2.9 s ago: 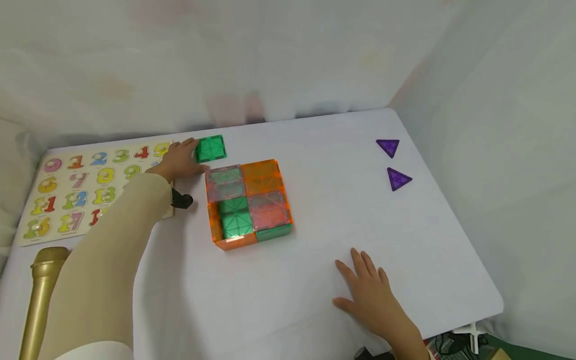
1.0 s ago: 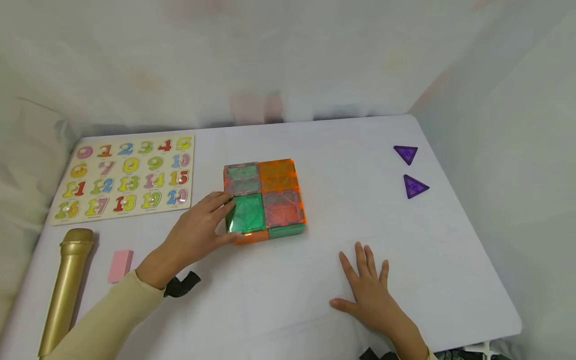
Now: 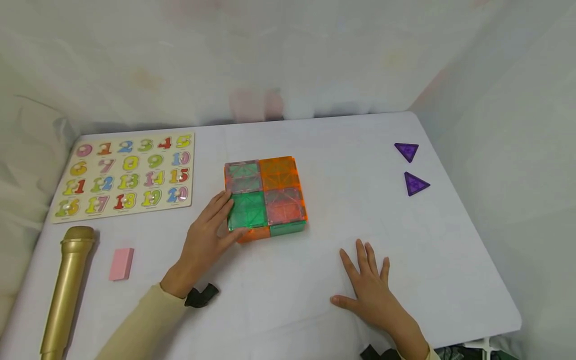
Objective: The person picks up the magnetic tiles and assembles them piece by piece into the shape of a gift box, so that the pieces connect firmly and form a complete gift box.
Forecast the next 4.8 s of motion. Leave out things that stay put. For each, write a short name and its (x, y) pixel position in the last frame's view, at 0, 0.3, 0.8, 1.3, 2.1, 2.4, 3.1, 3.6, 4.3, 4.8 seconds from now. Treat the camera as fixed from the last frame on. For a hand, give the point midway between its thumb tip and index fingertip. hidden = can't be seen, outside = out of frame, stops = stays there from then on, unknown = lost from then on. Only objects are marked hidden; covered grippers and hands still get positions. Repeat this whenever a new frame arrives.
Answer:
purple triangle magnetic tile: (415, 183) (415, 183) (415, 183) (408, 183) (390, 209) (339, 176) (255, 193) stops
purple triangle magnetic tile: (407, 151) (407, 151) (407, 151) (407, 151) (407, 151) (407, 151) (407, 151) (407, 151) (401, 150) (396, 160)
multicolored magnetic tile box: (265, 198) (265, 198) (267, 200) (278, 205) stops
left hand: (232, 218) (228, 211) (214, 200) (230, 205) (239, 216) (247, 221) stops

